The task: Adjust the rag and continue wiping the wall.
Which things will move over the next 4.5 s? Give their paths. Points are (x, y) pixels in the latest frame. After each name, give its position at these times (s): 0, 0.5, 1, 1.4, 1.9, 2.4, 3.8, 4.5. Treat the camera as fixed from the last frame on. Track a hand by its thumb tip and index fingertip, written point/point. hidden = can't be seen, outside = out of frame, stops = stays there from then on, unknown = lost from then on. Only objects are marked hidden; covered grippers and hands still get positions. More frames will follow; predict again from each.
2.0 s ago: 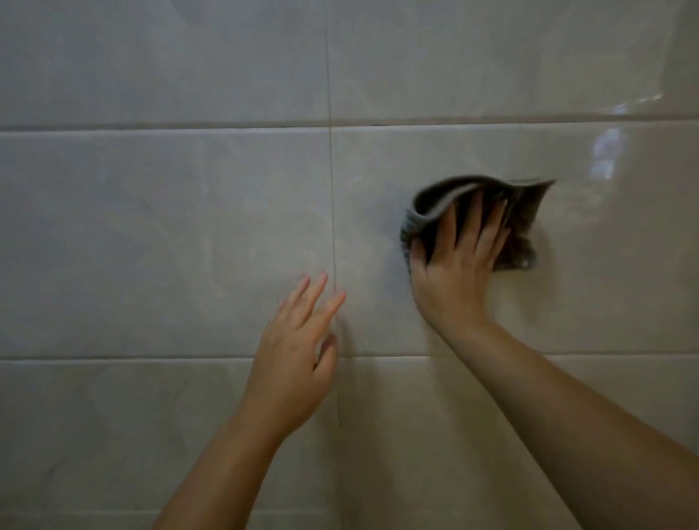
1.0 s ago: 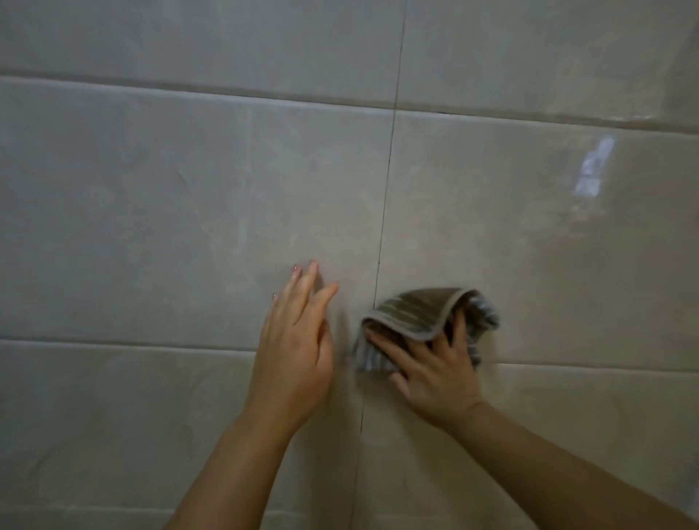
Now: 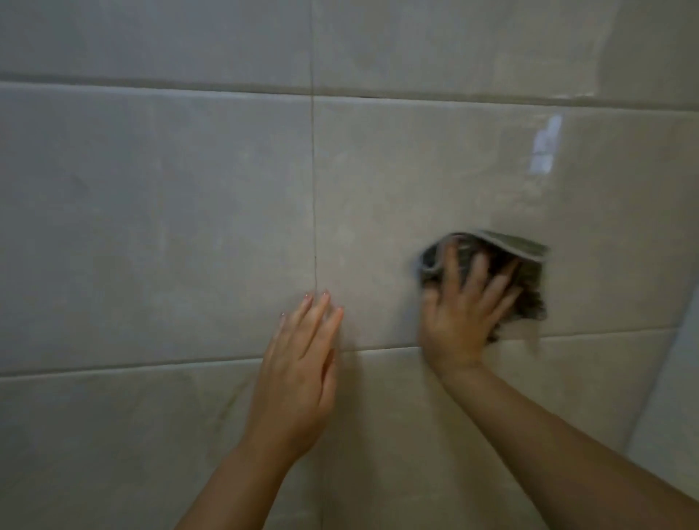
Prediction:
gray striped rag: (486, 275) (521, 366) (560, 420) (610, 387) (625, 401) (614, 422) (532, 399) (434, 415)
left hand: (328, 351)/(338, 305) (393, 388)/(403, 345) (425, 427)/(429, 383) (453, 410)/(453, 368) (465, 406)/(466, 366) (473, 409)/(474, 366) (369, 418)/(378, 375) (330, 421)/(336, 375)
right hand: (433, 282)/(455, 243) (469, 366)/(488, 338) (542, 396)/(559, 396) (592, 369)/(595, 364) (604, 379)/(600, 377) (609, 410)/(613, 403) (501, 379)/(525, 377) (387, 437)/(392, 400)

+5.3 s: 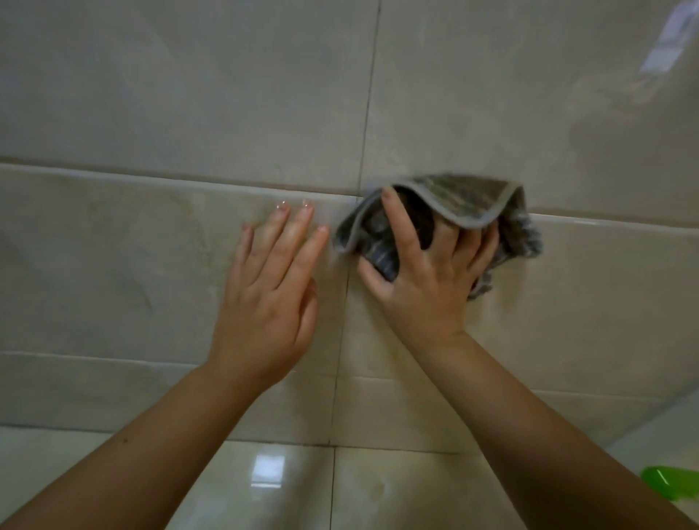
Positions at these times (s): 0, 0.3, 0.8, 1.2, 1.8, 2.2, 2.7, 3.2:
gray striped rag: (439, 227) (382, 295) (403, 257) (392, 368) (405, 358) (487, 301) (552, 324) (545, 306)
left hand: (298, 278)/(310, 217) (285, 291)/(295, 231) (291, 299)/(305, 247) (314, 303)/(335, 255) (343, 309)/(370, 264) (370, 316)/(399, 275) (388, 315)/(418, 278) (379, 310)/(408, 268)
right hand: (366, 244)/(389, 190) (337, 317)/(334, 279) (341, 287)/(340, 248) (404, 377)/(391, 367) (412, 370)/(401, 361) (425, 321)/(429, 289) (489, 331)/(502, 299) (478, 306)/(494, 270)

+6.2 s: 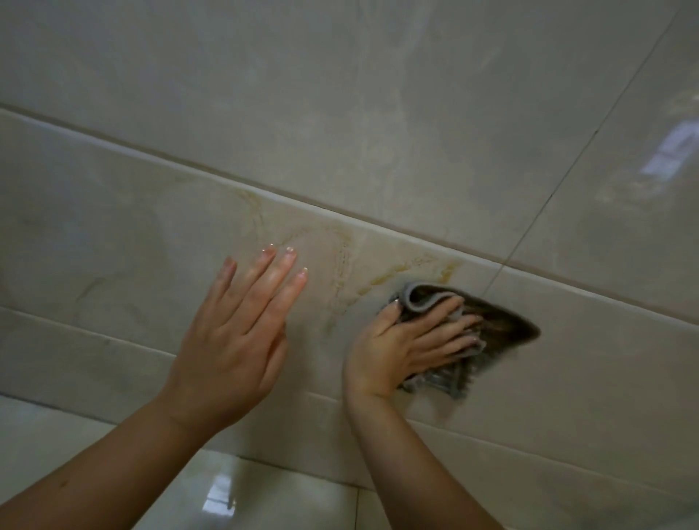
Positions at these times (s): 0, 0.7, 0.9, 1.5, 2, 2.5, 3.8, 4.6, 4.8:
gray striped rag: (459, 333) (399, 341) (445, 258) (374, 238) (337, 276) (300, 305) (309, 354) (349, 386) (414, 339)
left hand: (272, 318)/(292, 264) (250, 287)/(258, 231) (233, 286)/(238, 230) (179, 273)/(167, 217) (133, 277)/(114, 219) (112, 254)/(84, 186) (162, 317)/(157, 264) (181, 314)/(172, 263) (196, 315)/(189, 264)
right hand: (396, 304)/(447, 297) (364, 366)/(360, 333) (387, 287)/(389, 232) (335, 274)/(331, 229) (306, 297)/(289, 260) (285, 339)/(275, 309) (313, 371)/(285, 351) (365, 396)/(335, 383) (398, 352)/(380, 333)

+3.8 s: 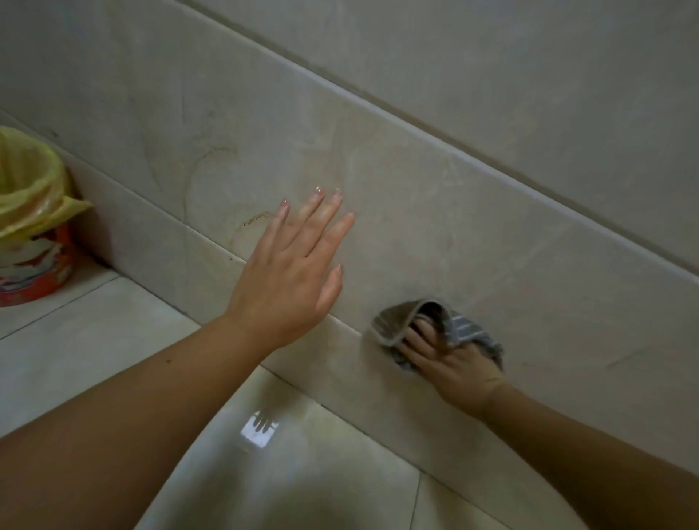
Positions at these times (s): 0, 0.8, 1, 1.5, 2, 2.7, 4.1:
gray striped rag: (433, 333) (457, 375) (556, 351) (583, 383) (454, 277) (371, 158) (166, 86)
left hand: (335, 261)/(339, 211) (345, 263)/(347, 213) (360, 268)/(364, 217) (379, 264)/(383, 210) (316, 224)/(309, 166) (229, 181)/(213, 132) (65, 168)/(32, 123)
right hand: (433, 350)/(409, 323) (473, 391)/(441, 368) (533, 359)/(516, 334) (557, 401)/(533, 371) (429, 295)/(418, 257) (332, 193)/(322, 146) (155, 134)/(135, 91)

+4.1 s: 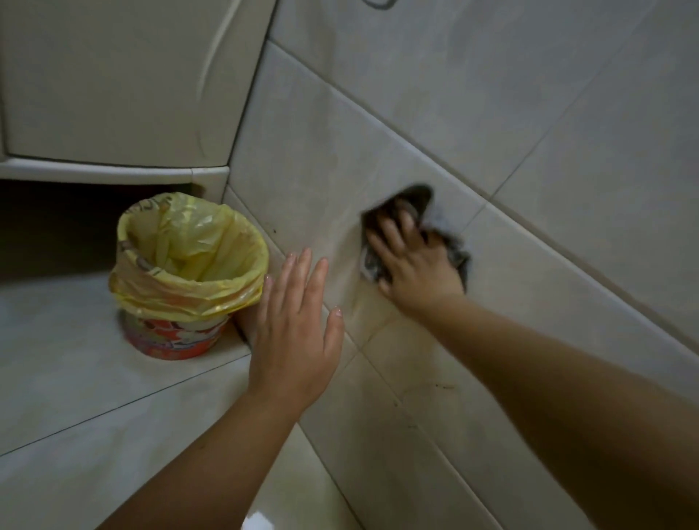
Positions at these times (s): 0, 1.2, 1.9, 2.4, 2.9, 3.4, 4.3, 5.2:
gray striped rag: (411, 238) (389, 259) (427, 157) (340, 293) (375, 259) (493, 409) (361, 379) (340, 422)
left hand: (332, 307)/(318, 258) (283, 321)/(271, 277) (285, 305)/(274, 264) (265, 319)/(253, 278) (286, 321)/(274, 280) (316, 428)/(317, 373) (259, 435)/(260, 384) (240, 417)/(240, 373)
right hand: (384, 274)/(379, 233) (359, 293)/(350, 252) (378, 196)/(384, 147) (331, 348)/(323, 309) (350, 307)/(343, 268) (466, 446)/(440, 406) (362, 429)/(349, 395) (325, 444)/(308, 424)

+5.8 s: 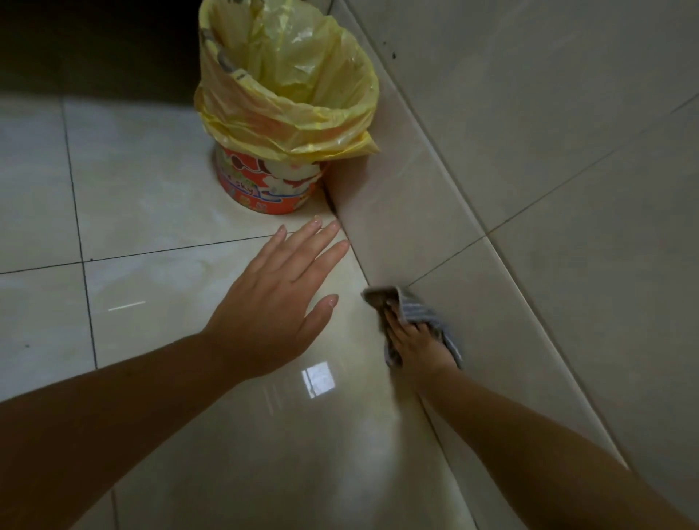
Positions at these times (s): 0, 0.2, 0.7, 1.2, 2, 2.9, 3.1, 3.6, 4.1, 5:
gray striped rag: (411, 326) (445, 390) (466, 344) (549, 422) (460, 381) (570, 502) (537, 494) (540, 422) outside outside
left hand: (330, 290)/(338, 240) (341, 306)/(347, 253) (365, 351)/(378, 288) (422, 404)/(441, 343) (424, 420)/(448, 356) (527, 521)/(552, 450) (508, 504)/(529, 436) (497, 483)/(519, 415) outside/(572, 478) outside/(590, 523)
right hand: (389, 333)/(389, 315) (429, 419)/(421, 397) (438, 384)/(428, 338) (529, 443)/(504, 387) (426, 393)/(448, 342) (548, 528)/(524, 470) (532, 518)/(517, 465) (525, 442)/(507, 384) outside outside

